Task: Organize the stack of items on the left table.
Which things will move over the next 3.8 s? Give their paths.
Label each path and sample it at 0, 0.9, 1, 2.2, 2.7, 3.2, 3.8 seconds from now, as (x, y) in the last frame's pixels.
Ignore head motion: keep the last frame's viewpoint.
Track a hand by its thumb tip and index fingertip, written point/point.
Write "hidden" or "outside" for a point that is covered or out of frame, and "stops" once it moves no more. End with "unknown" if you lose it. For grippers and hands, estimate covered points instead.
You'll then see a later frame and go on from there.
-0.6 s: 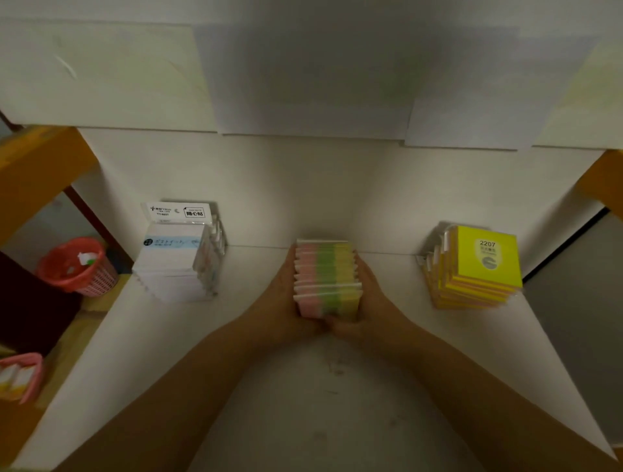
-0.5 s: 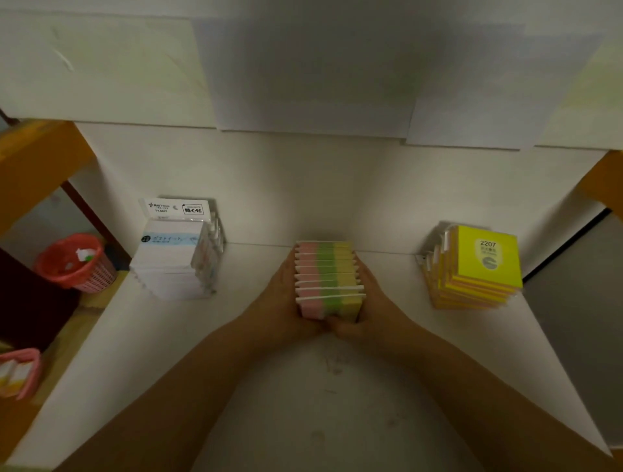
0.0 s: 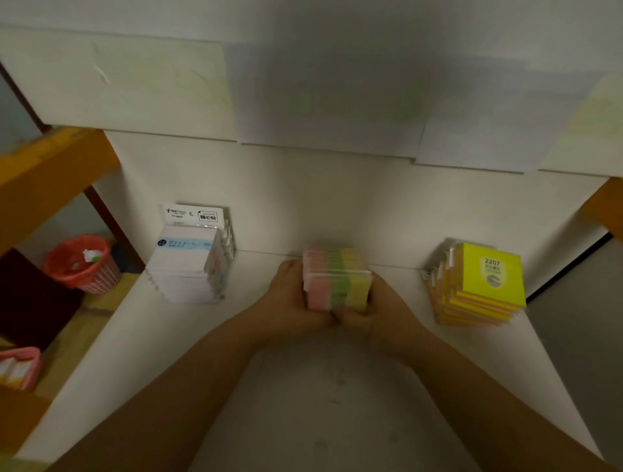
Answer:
stack of pink, green and yellow striped sticky notes: (336, 280) (327, 271) stops
stack of yellow sticky note packs: (479, 283) (479, 283) (479, 283) (504, 310) (487, 331) (486, 323) (502, 294)
left hand: (342, 310)/(332, 266) (349, 195)/(291, 165) (412, 204)/(359, 170) (501, 367)/(478, 287) unknown
right hand: (334, 307)/(333, 275) (431, 234)/(431, 223) (521, 230)/(533, 208) (497, 355)/(535, 293) (462, 388)/(514, 310) (473, 353)/(480, 313) (531, 270)/(512, 290)

